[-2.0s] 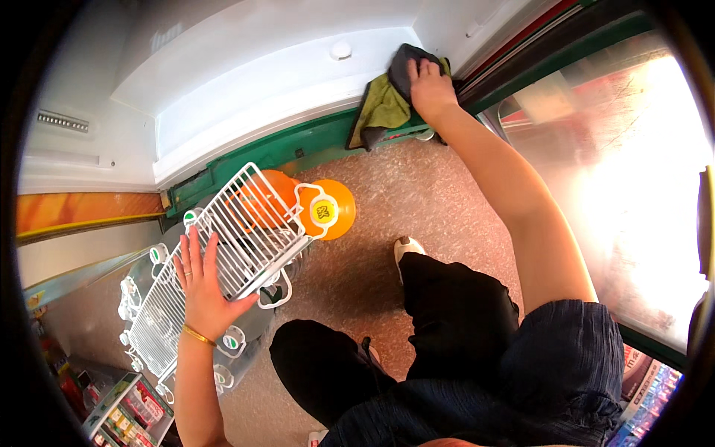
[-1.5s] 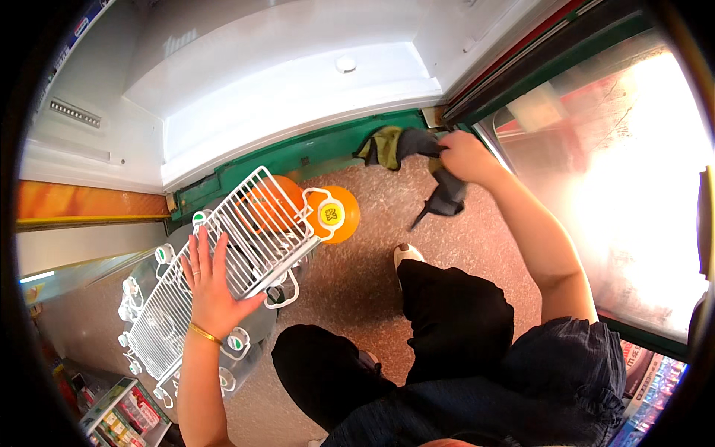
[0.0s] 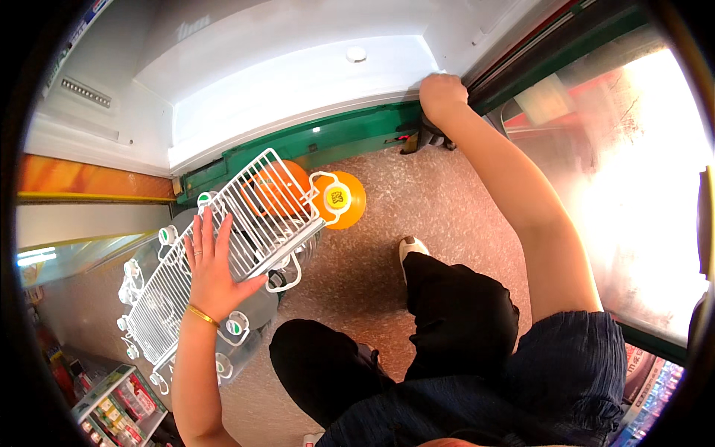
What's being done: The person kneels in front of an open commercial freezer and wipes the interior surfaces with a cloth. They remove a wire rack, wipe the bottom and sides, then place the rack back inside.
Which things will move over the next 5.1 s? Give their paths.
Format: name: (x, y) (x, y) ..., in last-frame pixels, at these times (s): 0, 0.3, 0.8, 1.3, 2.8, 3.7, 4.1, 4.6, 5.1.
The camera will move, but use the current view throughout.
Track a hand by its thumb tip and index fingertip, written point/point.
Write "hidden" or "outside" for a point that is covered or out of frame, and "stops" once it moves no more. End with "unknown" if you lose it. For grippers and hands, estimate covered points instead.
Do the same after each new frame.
green and dark gray cleaning cloth: (428, 132) (393, 114) (406, 114) (433, 113) (429, 92) (403, 114) (385, 119) (368, 114) (382, 119)
right hand: (428, 96)/(429, 93) (401, 103)/(394, 93) (407, 100)/(408, 89) (440, 87)/(445, 84) (437, 73)/(457, 80) (418, 85)/(415, 81) (407, 98)/(410, 89) (382, 108)/(400, 96) (396, 102)/(417, 93)

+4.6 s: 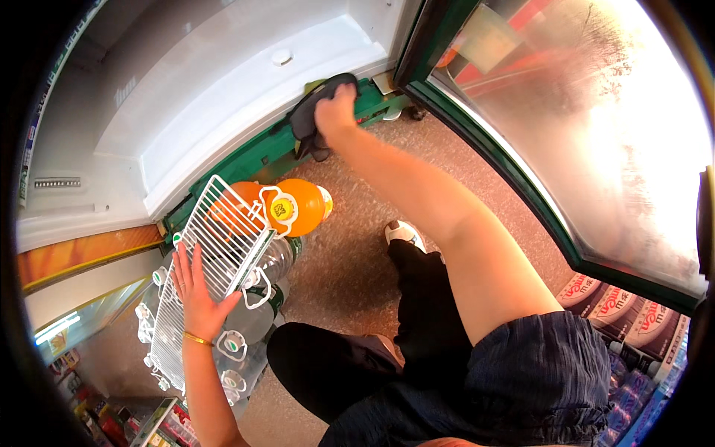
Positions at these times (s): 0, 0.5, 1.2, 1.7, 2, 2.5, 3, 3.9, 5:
green and dark gray cleaning cloth: (313, 112) (329, 113) (295, 127) (300, 132) (334, 109) (264, 153) (281, 139) (211, 173) (230, 148)
right hand: (323, 102)/(341, 83) (336, 91)/(359, 75) (280, 110)/(285, 112) (309, 103)/(310, 93) (349, 110)/(335, 98) (266, 146)/(249, 147) (285, 134)/(268, 134) (223, 171)/(208, 175) (249, 156)/(231, 158)

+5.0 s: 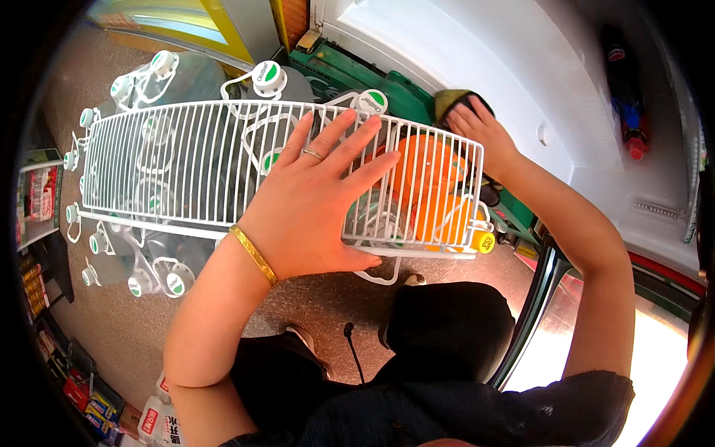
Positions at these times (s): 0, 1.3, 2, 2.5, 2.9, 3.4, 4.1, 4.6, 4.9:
green and dark gray cleaning cloth: (458, 110) (475, 120) (497, 130) (355, 47) (378, 63) (331, 33) (362, 9) (362, 27) outside
right hand: (459, 136)/(445, 112) (467, 155)/(455, 132) (511, 138)/(513, 119) (372, 68)/(355, 45) (397, 80)/(397, 70) (355, 47)/(343, 27) (373, 26)/(363, 7) (359, 32)/(359, 22) outside

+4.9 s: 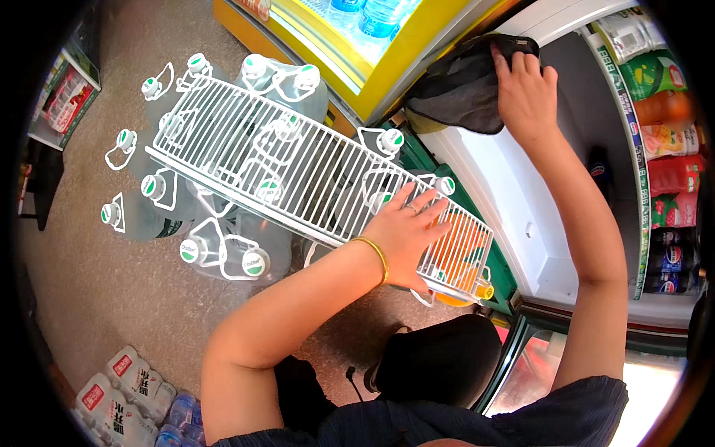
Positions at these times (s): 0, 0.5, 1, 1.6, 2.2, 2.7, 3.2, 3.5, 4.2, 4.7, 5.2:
green and dark gray cleaning cloth: (467, 87) (437, 102) (441, 109) (447, 102) (516, 104) (454, 94) (440, 149) (495, 166) (451, 96) (460, 93) (506, 55)
right hand: (501, 80)/(493, 52) (467, 100)/(466, 94) (467, 112)/(470, 111) (469, 96)/(470, 90) (573, 78)/(559, 76) (444, 115)/(437, 100) (437, 156)/(435, 146) (530, 134)/(522, 137) (465, 103)/(461, 78) (476, 103)/(474, 76) (528, 66)/(536, 37)

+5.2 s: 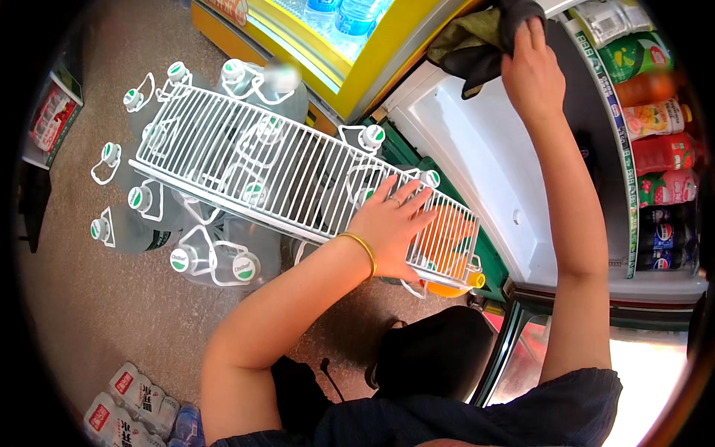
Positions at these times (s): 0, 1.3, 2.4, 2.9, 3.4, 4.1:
green and dark gray cleaning cloth: (483, 45) (400, 120) (407, 138) (413, 149) (412, 161) (429, 180)
right hand: (505, 55)/(511, 25) (392, 124)/(387, 114) (412, 151)/(412, 149) (414, 149)/(413, 148) (407, 148)/(404, 145) (415, 167)/(413, 163)

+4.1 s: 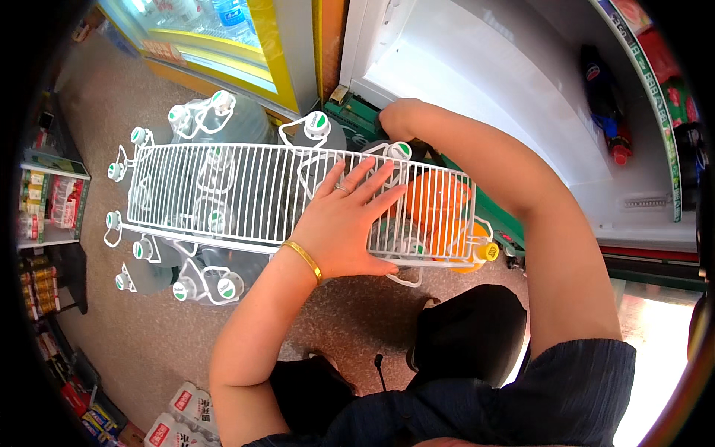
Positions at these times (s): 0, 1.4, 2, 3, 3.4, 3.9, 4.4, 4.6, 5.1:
green and dark gray cleaning cloth: (416, 145) (549, 240) (548, 249) (464, 155) (507, 185) (404, 91) (423, 126) (507, 193) (539, 360)
left hand: (386, 262)/(401, 185) (335, 21)/outside unknown
right hand: (394, 136)/(393, 132) (572, 199)/(562, 200) (588, 234)/(584, 223) (438, 141)/(434, 126) (516, 174)/(520, 160) (396, 58)/(398, 45) (428, 96)/(426, 87) (516, 189)/(517, 175) (563, 369)/(569, 370)

